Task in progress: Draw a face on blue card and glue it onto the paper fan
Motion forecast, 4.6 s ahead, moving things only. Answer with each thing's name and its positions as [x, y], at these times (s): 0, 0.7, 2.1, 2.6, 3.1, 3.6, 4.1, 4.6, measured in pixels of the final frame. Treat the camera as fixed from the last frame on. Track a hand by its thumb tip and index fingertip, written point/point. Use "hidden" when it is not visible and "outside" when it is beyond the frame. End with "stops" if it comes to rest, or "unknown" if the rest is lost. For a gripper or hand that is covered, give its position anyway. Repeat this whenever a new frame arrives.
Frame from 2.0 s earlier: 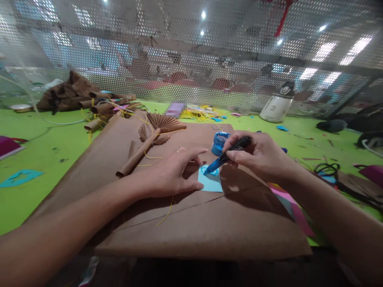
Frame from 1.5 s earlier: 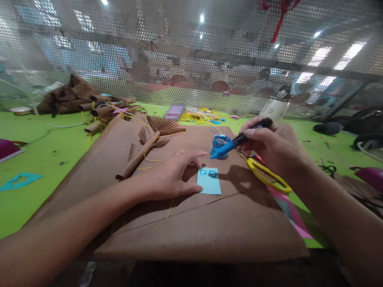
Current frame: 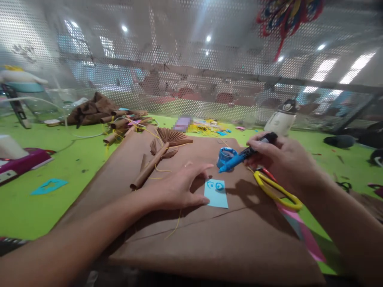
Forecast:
black marker with blue-painted tip: [247, 153] [230, 167] [232, 168] [233, 168] [235, 166] [254, 140] [244, 146] [241, 160]
right hand: [247, 142]/[249, 146] [231, 162]/[232, 165] [232, 164]/[232, 166] [233, 164]/[233, 166] [235, 162]/[236, 163] [260, 134]/[263, 135] [242, 142]/[248, 145] [241, 152]/[246, 156]

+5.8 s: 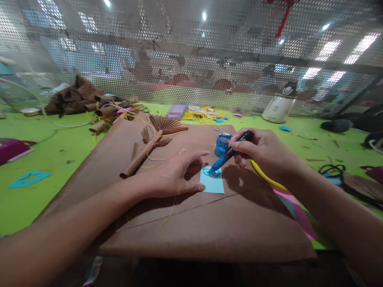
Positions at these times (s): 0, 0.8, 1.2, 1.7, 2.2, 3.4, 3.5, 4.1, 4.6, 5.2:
black marker with blue-painted tip: [230, 152] [230, 152] [230, 153] [235, 146] [231, 152] [242, 129] [249, 126] [231, 151] stops
right hand: [230, 145]/[232, 151] [229, 146]/[231, 152] [229, 147]/[231, 151] [235, 138]/[237, 142] [230, 145]/[232, 150] [241, 125]/[248, 128] [251, 119]/[256, 121] [229, 142]/[232, 148] [227, 145]/[231, 153] [230, 142]/[234, 149]

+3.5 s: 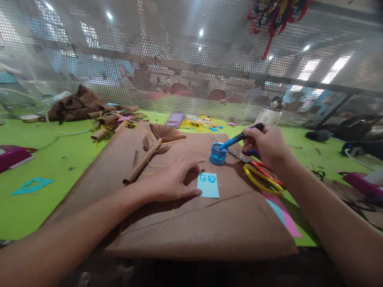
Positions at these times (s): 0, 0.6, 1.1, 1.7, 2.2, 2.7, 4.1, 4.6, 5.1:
black marker with blue-painted tip: [241, 136] [226, 158] [224, 160] [226, 158] [224, 160] [228, 155] [223, 157] stops
right hand: [243, 131]/[247, 133] [224, 151]/[227, 156] [222, 153]/[225, 160] [225, 151]/[228, 157] [221, 151]/[231, 163] [225, 147]/[233, 156] [220, 146]/[224, 155] stops

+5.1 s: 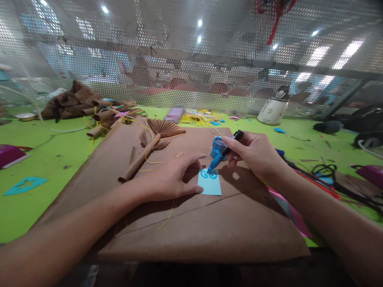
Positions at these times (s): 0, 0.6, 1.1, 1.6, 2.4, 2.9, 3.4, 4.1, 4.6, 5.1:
right hand: [222, 140]/[228, 149] [223, 139]/[230, 150] [220, 140]/[230, 150] [221, 140]/[231, 150] [220, 145]/[228, 154] [222, 144]/[230, 154] [222, 146]/[230, 154] [221, 145]/[229, 153] [220, 146]/[229, 155] [216, 148]/[228, 156]

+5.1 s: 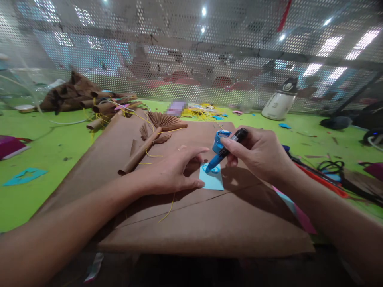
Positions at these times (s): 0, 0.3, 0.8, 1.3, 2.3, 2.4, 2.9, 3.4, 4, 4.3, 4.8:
right hand: [219, 140]/[231, 150] [222, 140]/[233, 150] [219, 139]/[230, 149] [223, 137]/[233, 149] [223, 139]/[235, 148] [225, 138]/[236, 149] [223, 140]/[233, 149] [223, 140]/[234, 149] [225, 136]/[237, 148] [225, 135]/[235, 147] [221, 139]/[228, 149]

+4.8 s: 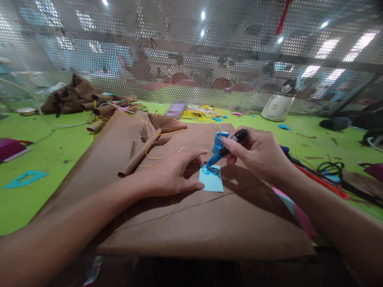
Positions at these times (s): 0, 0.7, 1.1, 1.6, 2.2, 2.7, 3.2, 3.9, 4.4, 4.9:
black marker with blue-painted tip: [227, 148] [240, 137] [251, 121] [239, 129] [234, 143] [224, 150] [226, 149] [228, 149] stops
right hand: [221, 141]/[228, 150] [238, 124]/[244, 137] [253, 109]/[258, 121] [234, 122]/[240, 131] [234, 131]/[240, 143] [220, 140]/[223, 148] [223, 139]/[226, 149] [224, 138]/[231, 150] stops

